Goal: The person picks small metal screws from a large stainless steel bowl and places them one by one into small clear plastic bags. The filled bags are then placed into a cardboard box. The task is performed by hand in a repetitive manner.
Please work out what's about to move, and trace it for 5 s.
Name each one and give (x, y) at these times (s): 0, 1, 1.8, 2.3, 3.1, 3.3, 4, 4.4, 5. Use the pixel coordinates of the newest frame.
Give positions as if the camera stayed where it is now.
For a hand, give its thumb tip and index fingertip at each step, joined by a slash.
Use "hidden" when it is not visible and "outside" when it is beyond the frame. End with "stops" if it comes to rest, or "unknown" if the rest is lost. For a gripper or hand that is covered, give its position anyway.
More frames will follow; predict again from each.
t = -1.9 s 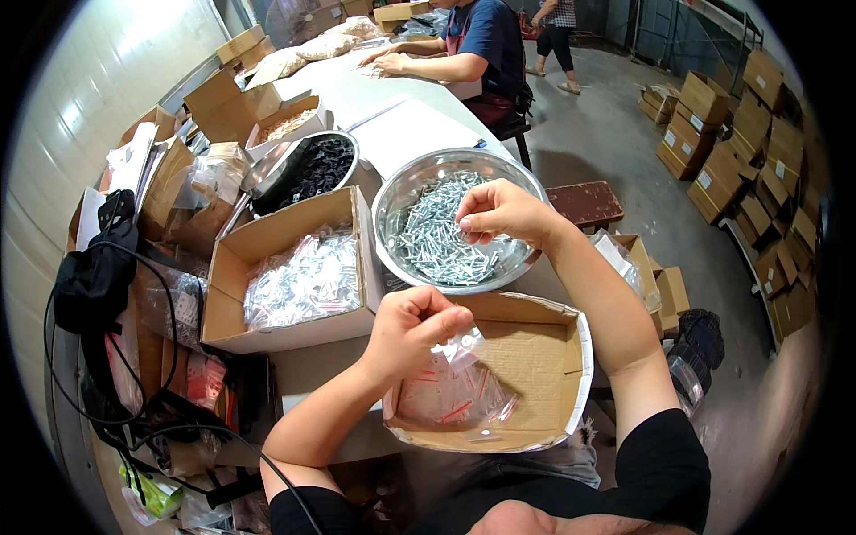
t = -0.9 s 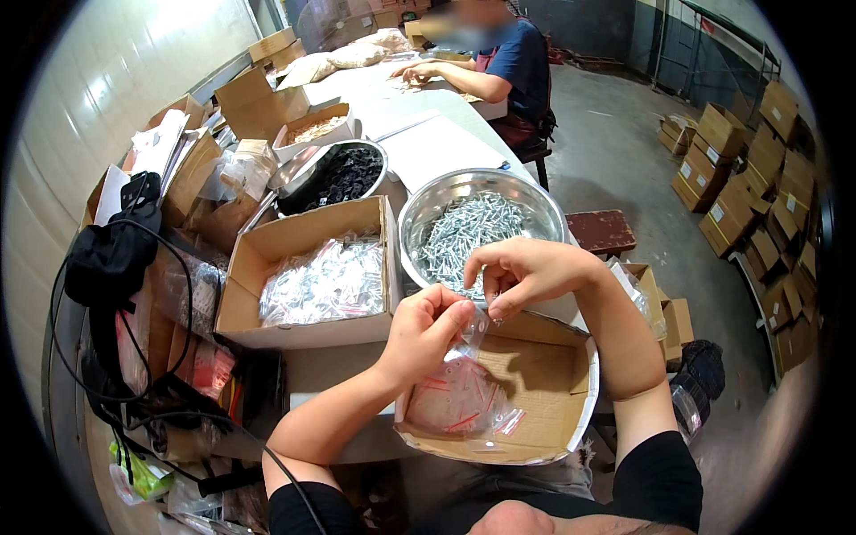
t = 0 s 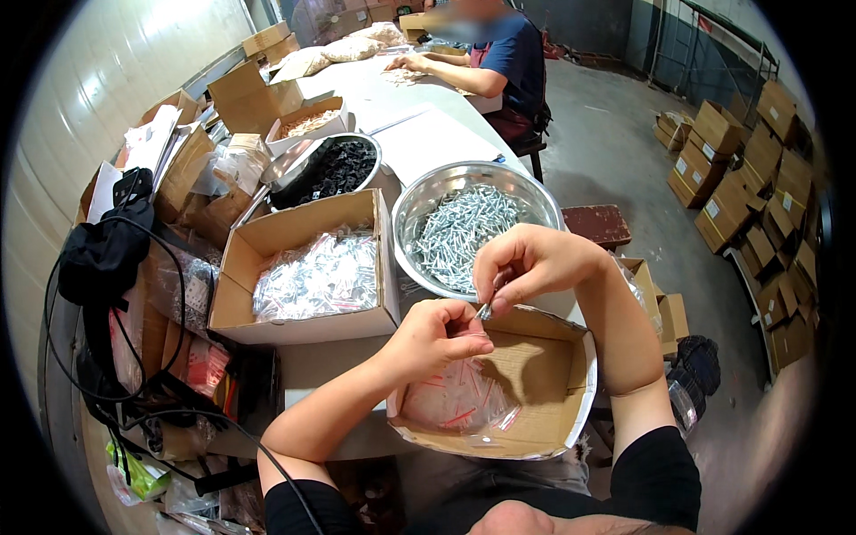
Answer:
small clear zip bag: (467, 342) (465, 349) (459, 299) (465, 323) hidden hidden hidden hidden hidden
small clear zip bag: hidden hidden hidden hidden hidden (493, 415) (487, 339) (472, 338) (461, 339)
pinch of silver screws: (483, 312) (463, 330) (459, 303) (465, 327) hidden hidden hidden hidden hidden
pinch of silver screws: hidden hidden hidden hidden hidden (474, 280) (484, 245) (479, 241) (475, 244)
left hand: (489, 344)/(475, 344) (490, 354)/(486, 327) (449, 292)/(450, 287) (459, 307)/(455, 312) (460, 463)/(482, 451) (488, 426)/(499, 416) (476, 329)/(479, 323) (469, 320)/(465, 321) (478, 325)/(480, 321)
right hand: (496, 309)/(486, 302) (482, 336)/(465, 325) (467, 298)/(474, 280) (471, 316)/(475, 305) (480, 313)/(470, 281) (481, 298)/(473, 284) (472, 238)/(478, 239) (479, 237)/(466, 230) (476, 238)/(473, 237)

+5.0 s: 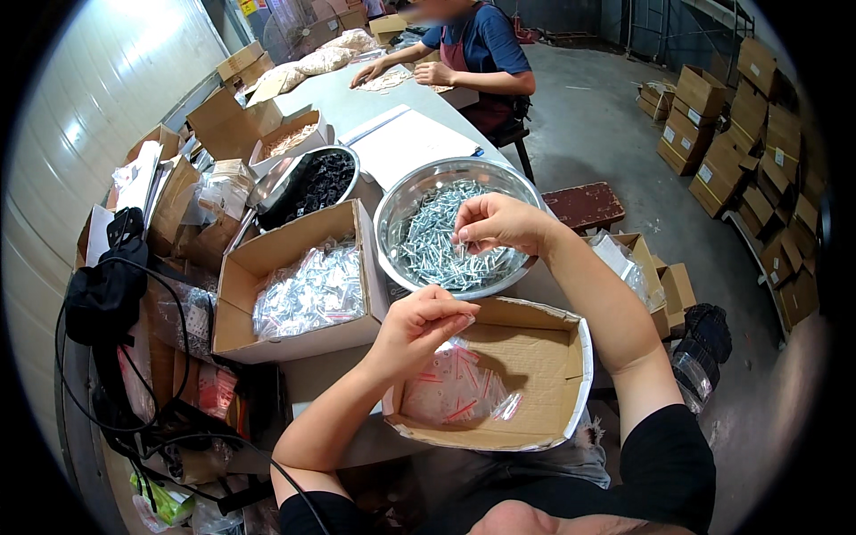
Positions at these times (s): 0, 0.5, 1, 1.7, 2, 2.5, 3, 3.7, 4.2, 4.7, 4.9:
small clear zip bag: (452, 337) (450, 342) (447, 337) (451, 342) (450, 339) (449, 334) (446, 338) (439, 306) hidden hidden hidden
pinch of silver screws: (459, 241) (458, 246) (452, 299) (450, 330) hidden hidden hidden (441, 312) hidden hidden hidden
left hand: (467, 322)/(470, 317) (465, 324)/(460, 325) (479, 350)/(458, 345) (482, 345)/(478, 315) (475, 335)/(473, 307) (482, 338)/(476, 320) (436, 305)/(458, 293) (428, 294)/(426, 300) (330, 256)/(318, 257) (436, 378)/(443, 375) (459, 372)/(477, 355)
right hand: (460, 235)/(457, 234) (466, 242)/(457, 235) (464, 295)/(451, 289) (449, 329)/(434, 331) (449, 329)/(432, 336) (463, 314)/(452, 310) (454, 331)/(447, 317) (441, 300)/(446, 289) (459, 260)/(458, 239) (476, 287)/(466, 278) (473, 272)/(467, 271)

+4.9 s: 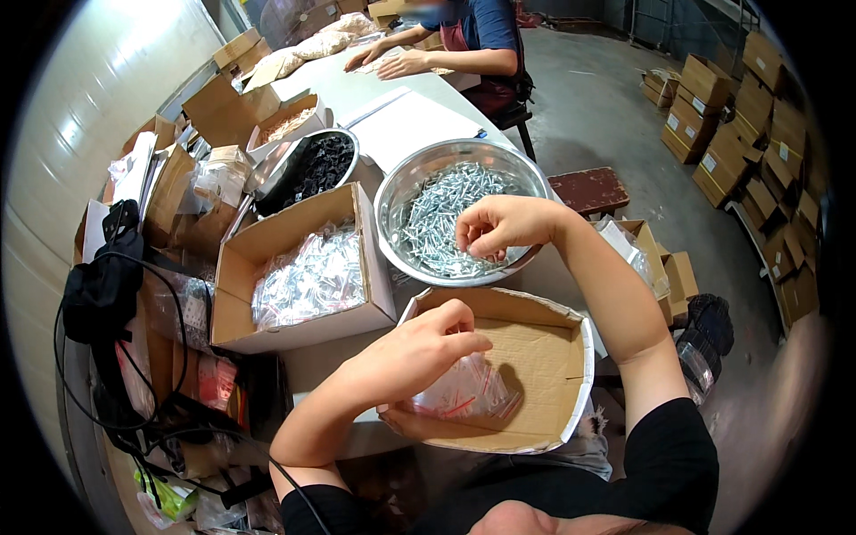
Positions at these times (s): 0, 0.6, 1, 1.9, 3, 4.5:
small clear zip bag: hidden (474, 325) (474, 318) (448, 328) (444, 312) (437, 311)
pinch of silver screws: (468, 250) (464, 223) (464, 220) (457, 233) (440, 302) hidden
left hand: (462, 362)/(481, 344) (470, 318)/(463, 312) (465, 308)/(465, 303) (470, 320)/(459, 316) (480, 318)/(474, 308) (472, 305)/(470, 291)
right hand: (476, 257)/(469, 256) (469, 222)/(454, 213) (467, 214)/(459, 214) (459, 228)/(450, 226) (459, 292)/(448, 292) (451, 302)/(445, 289)

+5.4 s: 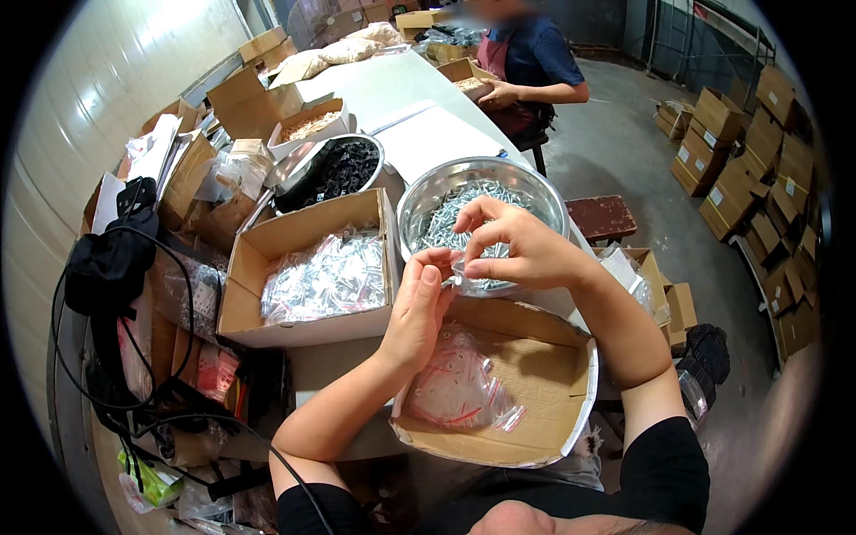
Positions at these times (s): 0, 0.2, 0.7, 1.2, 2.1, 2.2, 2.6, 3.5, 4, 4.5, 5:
small clear zip bag: (457, 274) (463, 294) (465, 306) hidden hidden hidden hidden hidden hidden hidden hidden
small clear zip bag: hidden hidden hidden hidden (470, 337) (477, 334) (485, 333) (490, 327) (482, 321) (466, 330) (466, 320)
pinch of silver screws: (456, 281) (463, 300) (467, 311) hidden hidden hidden hidden hidden hidden hidden hidden
pinch of silver screws: hidden hidden hidden hidden (478, 279) (478, 279) (482, 270) (474, 253) (469, 261) (460, 292) (451, 309)
left hand: (425, 265)/(450, 253) (449, 278)/(453, 267) (454, 283)/(456, 286) (407, 288)/(407, 274) (469, 323)/(482, 315) (472, 324)/(486, 317) (477, 321)/(479, 321) (476, 314)/(479, 312) (479, 311)/(478, 311) (482, 320)/(481, 318) (486, 325)/(484, 316)
right hand: (469, 279)/(476, 269) (468, 281)/(475, 270) (466, 289)/(471, 280) (475, 265)/(473, 243) (480, 284)/(481, 287) (482, 287)/(483, 288) (491, 275)/(480, 270) (482, 254)/(474, 246) (480, 264)/(470, 254) (474, 285)/(462, 279) (469, 306)/(457, 299)

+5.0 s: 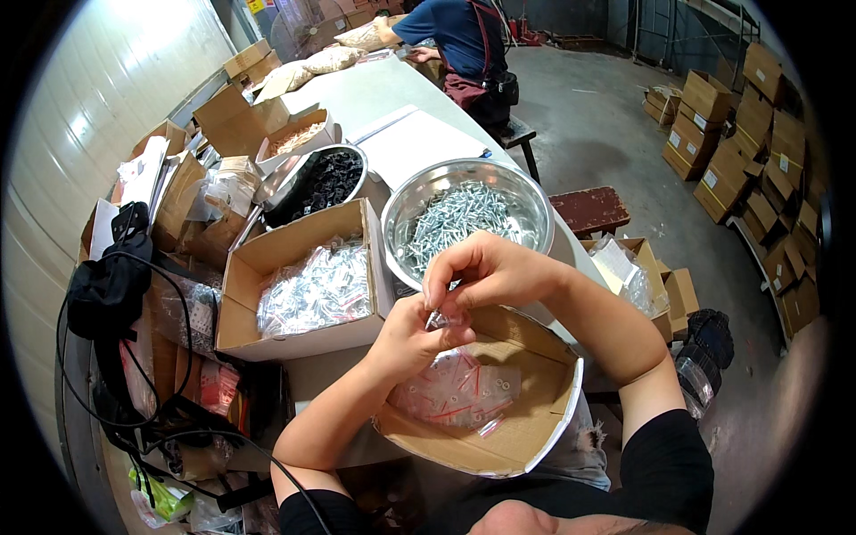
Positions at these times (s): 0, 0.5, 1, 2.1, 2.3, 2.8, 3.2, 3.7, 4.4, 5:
small clear zip bag: hidden hidden hidden hidden hidden (503, 383) (498, 379) (475, 366) (472, 349) (471, 343)
pinch of silver screws: (435, 316) (438, 299) (443, 311) (448, 317) (449, 321) hidden hidden hidden hidden hidden
pinch of silver screws: hidden hidden hidden hidden hidden hidden (461, 274) (464, 233) (461, 240) (463, 233)
left hand: (472, 328)/(470, 319) (470, 322)/(469, 313) (474, 332)/(473, 317) (430, 288)/(437, 297) (431, 290)/(434, 300) (421, 313)/(421, 302) (473, 388)/(483, 379) (470, 345)/(467, 341) (462, 326)/(456, 329) (462, 321)/(466, 321)
right hand: (452, 311)/(439, 306) (458, 292)/(444, 286) (460, 307)/(449, 301) (445, 297)/(454, 284) (444, 306)/(453, 294) (452, 273)/(466, 262) (463, 291)/(465, 279) (471, 227)/(452, 222) (462, 237)/(447, 227) (462, 222)/(452, 224)

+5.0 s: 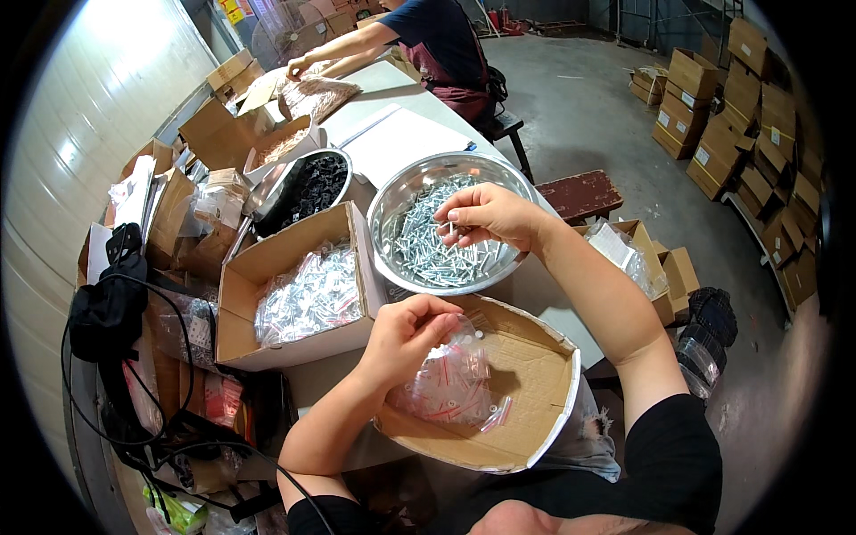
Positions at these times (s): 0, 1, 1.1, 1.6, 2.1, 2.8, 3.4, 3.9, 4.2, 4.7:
small clear zip bag: (463, 340) (459, 330) (458, 328) (452, 327) (451, 333) (458, 326) (462, 332) (457, 338) (455, 344) (455, 348)
pinch of silver screws: (451, 229) (474, 219) (478, 221) hidden hidden (460, 251) (448, 245) (431, 282) (423, 317) (416, 320)
left hand: (454, 317)/(458, 318) (438, 307)/(437, 316) (437, 301)/(439, 307) (421, 293)/(425, 289) (423, 307)/(421, 314) (430, 295)/(436, 295) (458, 318)/(454, 326) (472, 341)/(459, 333) (466, 331)/(462, 297) (457, 321)/(449, 287)
right hand: (448, 218)/(439, 220) (454, 198)/(444, 205) (454, 198)/(444, 207) (442, 316)/(450, 312) (458, 322)/(471, 321) (436, 241)/(430, 249) (439, 230)/(423, 219) (422, 271)/(409, 266) (423, 307)/(398, 303) (412, 314)/(408, 319)

